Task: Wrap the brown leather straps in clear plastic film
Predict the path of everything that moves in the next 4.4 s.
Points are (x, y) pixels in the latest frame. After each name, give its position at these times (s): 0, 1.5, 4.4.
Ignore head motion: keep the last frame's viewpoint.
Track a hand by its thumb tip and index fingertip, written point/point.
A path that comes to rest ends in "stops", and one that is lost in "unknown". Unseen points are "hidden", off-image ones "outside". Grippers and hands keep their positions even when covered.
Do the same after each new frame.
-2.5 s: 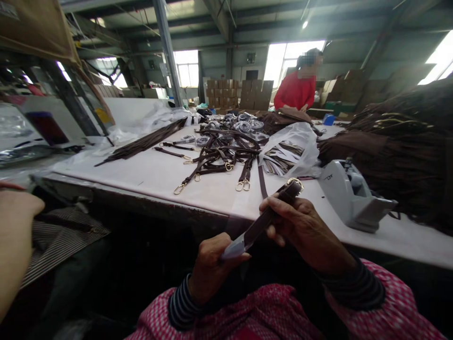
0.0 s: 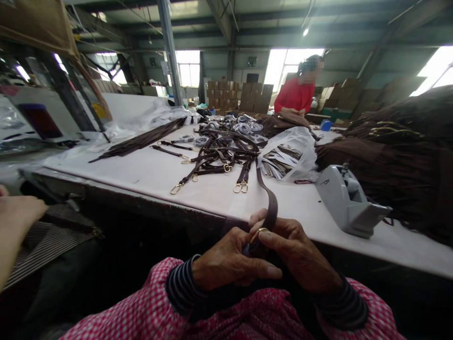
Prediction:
brown leather strap with gold clasps: (269, 217) (270, 209) (284, 209)
clear plastic film sleeve: (248, 250) (250, 243) (240, 238)
left hand: (288, 275)/(272, 264) (268, 262)/(244, 263) (251, 195)/(240, 225)
right hand: (257, 235)/(252, 233) (279, 201)/(262, 207) (332, 154)/(265, 173)

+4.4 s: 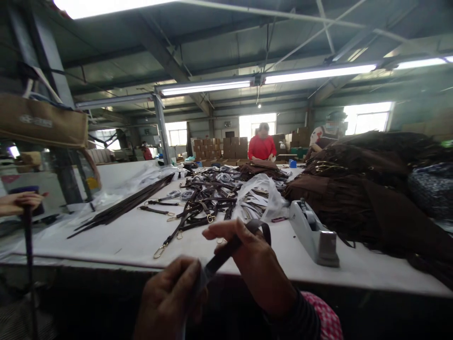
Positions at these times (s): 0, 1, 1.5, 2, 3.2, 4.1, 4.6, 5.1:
brown leather strap with gold clasps: (226, 251) (205, 178) (218, 199) (208, 228) (226, 247) (217, 210) (221, 230) (227, 255)
clear plastic film sleeve: (201, 281) (203, 197) (215, 214) (206, 236) (224, 255) (217, 215) (222, 234) (227, 258)
left hand: (206, 245)/(204, 272) (224, 106)/(225, 113) (235, 131)/(238, 136) (223, 121)/(225, 134) (239, 158)/(239, 175) (243, 109)/(242, 118) (239, 167)/(228, 177) (228, 195)/(222, 195)
right hand: (241, 212)/(214, 228) (231, 64)/(212, 94) (225, 99)/(208, 126) unknown

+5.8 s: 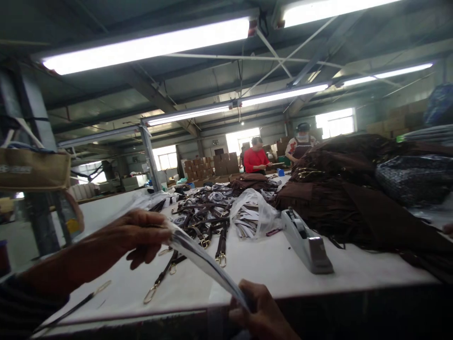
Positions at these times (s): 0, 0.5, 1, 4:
brown leather strap with gold clasps: (209, 264) (238, 295) outside (275, 327)
clear plastic film sleeve: (209, 264) (238, 294) outside (274, 321)

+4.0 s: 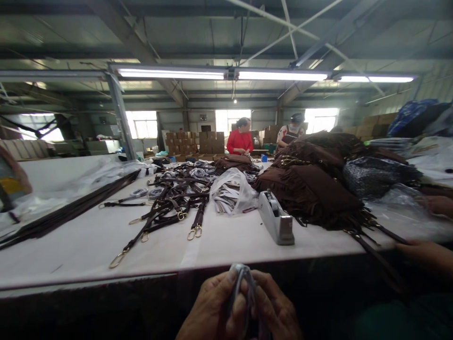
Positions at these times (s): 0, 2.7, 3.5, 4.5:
brown leather strap with gold clasps: (242, 288) (236, 196) (229, 275) (221, 235)
clear plastic film sleeve: (242, 283) (236, 196) (231, 270) (221, 235)
right hand: (255, 291)/(241, 286) (239, 254)/(228, 260) (251, 251)/(248, 256) (224, 232)/(223, 237)

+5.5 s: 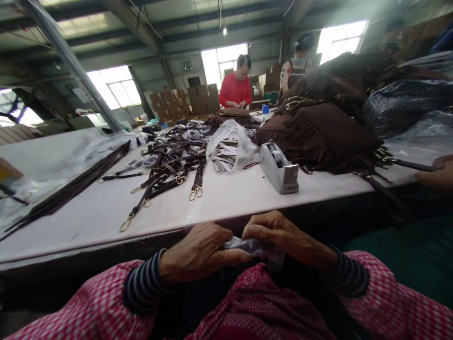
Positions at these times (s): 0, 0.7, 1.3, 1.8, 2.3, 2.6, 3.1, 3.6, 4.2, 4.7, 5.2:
brown leather strap with gold clasps: (244, 246) (216, 223) (232, 230) (232, 233) (234, 231) (232, 227) (237, 221) (229, 226) (230, 230) (230, 233) (212, 213)
clear plastic film sleeve: (246, 246) (221, 228) (237, 234) (237, 236) (238, 233) (237, 228) (238, 222) (232, 225) (231, 228) (232, 228) (212, 209)
left hand: (253, 256)/(224, 262) (209, 234)/(210, 235) (221, 243)/(219, 242) (226, 253)/(232, 251) (228, 249)/(234, 248) (227, 241)/(229, 239) (233, 238)/(232, 236) (221, 244)/(223, 244) (223, 243)/(229, 243) (220, 234)/(239, 238) (193, 205)/(213, 209)
right hand: (246, 236)/(248, 247) (266, 243)/(259, 238) (271, 231)/(271, 239) (270, 231)/(273, 236) (265, 222)/(258, 222) (269, 226)/(268, 226) (254, 213)/(252, 214) (264, 217)/(261, 222) (251, 211)/(245, 208) (252, 213)/(253, 209) (238, 209)/(233, 181)

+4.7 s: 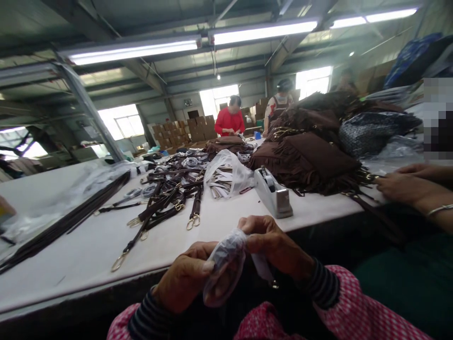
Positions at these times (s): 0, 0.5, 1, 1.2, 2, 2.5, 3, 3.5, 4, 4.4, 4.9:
brown leather strap with gold clasps: (225, 264) (208, 244) (203, 226) (210, 230) (213, 252) (218, 273) (208, 251) (220, 224) (217, 222) (217, 222) (225, 221)
clear plastic film sleeve: (226, 259) (208, 240) (203, 224) (210, 228) (213, 250) (218, 271) (208, 251) (220, 224) (217, 222) (217, 222) (225, 221)
left hand: (215, 266)/(234, 270) (190, 237)/(209, 240) (186, 221)/(203, 217) (199, 224)/(211, 219) (205, 264)/(216, 254) (215, 307)/(221, 283) (203, 241)/(211, 254) (222, 229)/(218, 233) (224, 231)/(225, 229) (222, 232)/(222, 231) (223, 229)/(218, 227)
right hand: (244, 242)/(246, 238) (232, 239)/(228, 210) (228, 251)/(231, 268) (223, 259)/(223, 278) (216, 261)/(219, 279) (222, 271)/(223, 287) (225, 241)/(224, 237) (229, 236)/(226, 221) (235, 226)/(220, 220) (238, 222)/(223, 221) (220, 197)/(224, 205)

